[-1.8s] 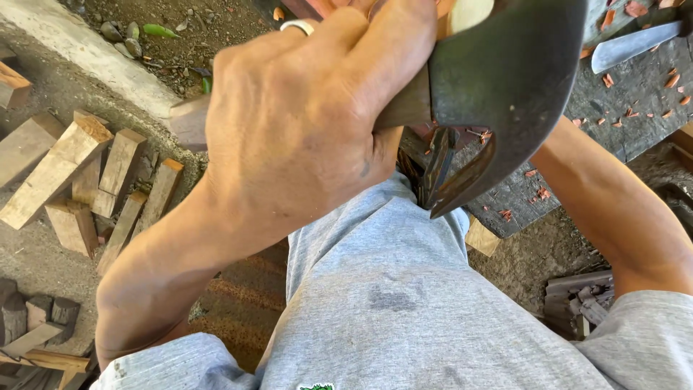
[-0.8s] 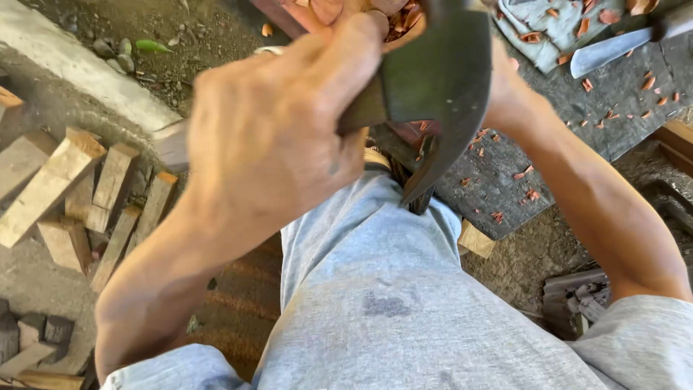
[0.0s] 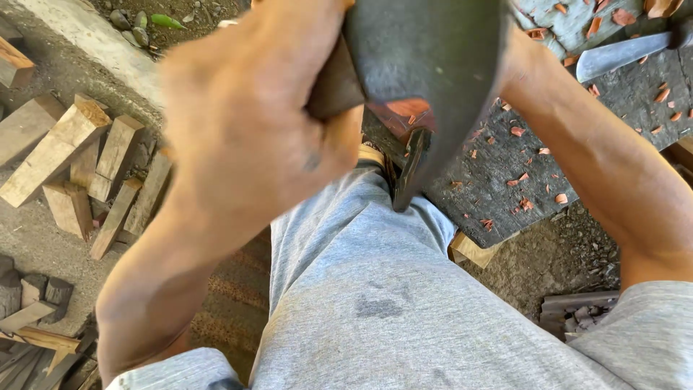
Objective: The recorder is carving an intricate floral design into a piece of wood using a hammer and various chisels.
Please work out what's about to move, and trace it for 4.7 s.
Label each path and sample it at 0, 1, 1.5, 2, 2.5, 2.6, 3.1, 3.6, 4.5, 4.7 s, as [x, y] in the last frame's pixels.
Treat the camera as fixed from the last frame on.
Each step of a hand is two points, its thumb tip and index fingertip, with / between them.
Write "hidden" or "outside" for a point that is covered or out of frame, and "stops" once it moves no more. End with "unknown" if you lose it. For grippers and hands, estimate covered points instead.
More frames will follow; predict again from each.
black claw hammer: [357, 65] outside outside outside stops
flat chisel with dark brown handle: hidden hidden hidden hidden [573, 134] [446, 197] [438, 163] [438, 153] [441, 157] [425, 142]
left hand: [313, 82]/[354, 13] outside outside [405, 162]/[441, 138] [410, 163]/[405, 115] [427, 217]/[422, 160] [425, 224]/[425, 194] [432, 201]/[435, 186] [443, 209]/[453, 193] [422, 188]/[428, 171]
right hand: [404, 70]/[401, 39] outside unknown

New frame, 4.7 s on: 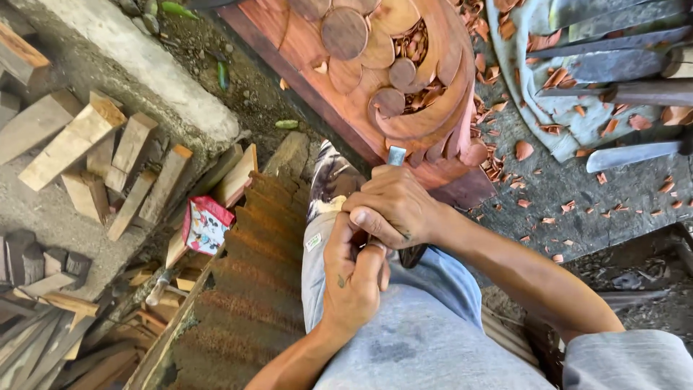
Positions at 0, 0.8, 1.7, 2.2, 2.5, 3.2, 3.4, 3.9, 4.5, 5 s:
flat chisel with dark brown handle: [384, 200] [400, 197] [387, 205] [385, 203] [385, 203] [388, 202] [385, 201] [401, 218] [432, 256] [470, 281]
left hand: [375, 242]/[382, 228] [409, 241]/[412, 228] [389, 246]/[394, 238] [385, 246]/[391, 233] [383, 243]/[390, 231] [389, 246]/[396, 238] [386, 243]/[392, 235] [400, 272]/[407, 256] [401, 291]/[411, 273] [395, 189]/[402, 155]
right hand: [356, 218]/[356, 215] [381, 225]/[389, 218] [366, 221]/[362, 216] [366, 222]/[362, 218] [366, 221]/[361, 216] [366, 220]/[368, 217] [366, 222]/[369, 218] [382, 255]/[383, 237] [411, 296]/[400, 256] [468, 265]/[466, 251]

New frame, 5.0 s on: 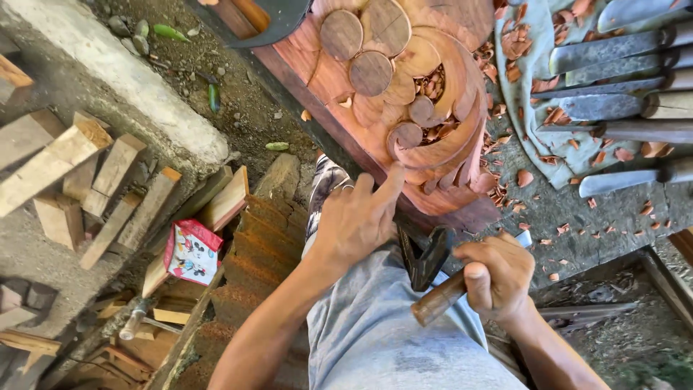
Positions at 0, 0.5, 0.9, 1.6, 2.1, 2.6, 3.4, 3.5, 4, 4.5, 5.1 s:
black claw hammer: [265, 22] [265, 22] [265, 22] [265, 22] [265, 22] [265, 22] outside [253, 4] outside outside [278, 0]
flat chisel with dark brown handle: [468, 282] [573, 246] [555, 257] [550, 256] [540, 249] [567, 179] [583, 79] [562, 80] [619, 97] stops
left hand: [390, 200]/[395, 167] [387, 193]/[383, 153] [441, 225]/[437, 176] [418, 217]/[409, 173] [387, 199]/[391, 158] [352, 242]/[361, 228] [346, 58]/outside [342, 62]/outside [320, 43]/[330, 0] [321, 17]/outside [331, 20]/outside
right hand: [465, 266]/[460, 254] [623, 252]/[558, 237] [593, 263]/[543, 250] [586, 260]/[539, 252] [570, 266]/[530, 254] [563, 172]/[548, 178] [581, 56]/[622, 74] [573, 60]/[600, 74] [569, 106]/[577, 117] [658, 128]/[663, 138] [601, 130]/[614, 136]

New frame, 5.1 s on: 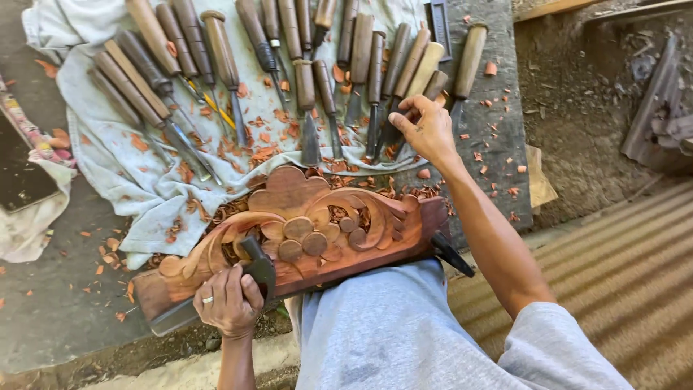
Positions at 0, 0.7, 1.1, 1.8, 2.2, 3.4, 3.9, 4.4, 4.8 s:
black claw hammer: [222, 295] [218, 300] [218, 296] [216, 296] [218, 293] [223, 294] [225, 298] [225, 294] [239, 294]
wide-bladed chisel with pale-topped handle: [307, 108] [307, 108] [307, 108] [317, 112] [253, 99] [237, 75] [237, 75] hidden hidden
narrow chisel with short brown handle: [328, 106] [328, 106] [328, 106] [326, 135] [267, 106] [257, 89] [257, 89] hidden hidden
gouge with long wooden handle and frayed white end: [323, 22] [323, 22] [323, 22] [323, 22] [323, 22] hidden [319, 76] [392, 161] [437, 213]
left hand: [243, 273]/[236, 265] [235, 276]/[229, 269] [237, 276]/[231, 268] [233, 276]/[227, 268] [237, 272]/[231, 263] [246, 271]/[240, 262] [245, 274]/[238, 265] [249, 275]/[240, 269] [266, 287]/[252, 265]
right hand: [392, 121]/[403, 111] [355, 88]/[363, 71] [310, 84]/[321, 62] [305, 89]/[328, 71] [217, 43]/[236, 33] unknown

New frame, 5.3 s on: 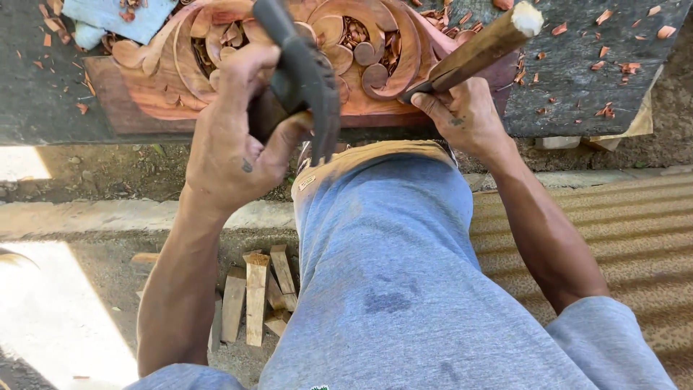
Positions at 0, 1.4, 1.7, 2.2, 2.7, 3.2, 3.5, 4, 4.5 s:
black claw hammer: [284, 92] [455, 65] [476, 60] [486, 72] [475, 86] [413, 111] [394, 118] [344, 109] [395, 104]
gouge with long wooden handle and frayed white end: [474, 56] hidden hidden hidden hidden [461, 69] [483, 65] [524, 59] [512, 35]
left hand: [305, 124]/[270, 70] [464, 57]/outside [493, 46]/outside [504, 142]/outside [463, 99]/[536, 10] [425, 113]/[490, 41] [396, 116]/[449, 49] [337, 125]/[339, 25] [359, 123]/[386, 37]
right hand: [416, 97]/[425, 92] [430, 124]/[432, 96] [426, 123]/[431, 90] [402, 95]/[416, 50] [409, 91]/[430, 43] [416, 118]/[425, 76] [419, 117]/[418, 97] [437, 100]/[444, 95] [415, 106]/[413, 95]

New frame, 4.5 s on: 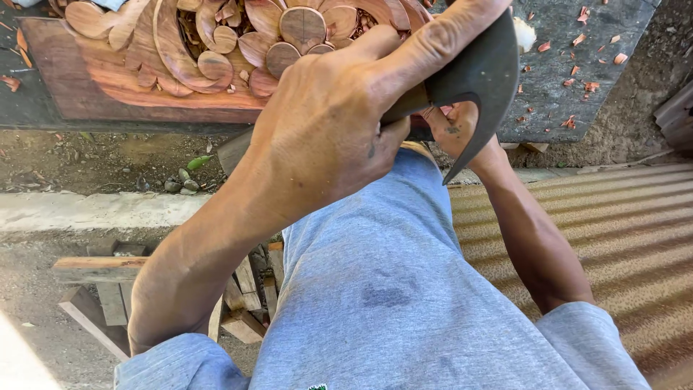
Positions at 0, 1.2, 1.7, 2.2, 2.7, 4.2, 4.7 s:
black claw hammer: [406, 97] [223, 86] [224, 79] stops
gouge with long wooden handle and frayed white end: [509, 43] [612, 88] [618, 76] [634, 66] [627, 77] hidden hidden
left hand: [397, 109]/[471, 18] [259, 79]/[256, 24] [435, 146]/[433, 110] [448, 123]/[442, 91] [417, 121]/[396, 98] [382, 138]/[390, 93] [443, 116]/[424, 63]
right hand: [416, 103]/[414, 92] [551, 91]/[568, 89] [569, 87]/[587, 83] [585, 70]/[607, 67] [573, 84]/[591, 79] outside [517, 56]/[547, 22]

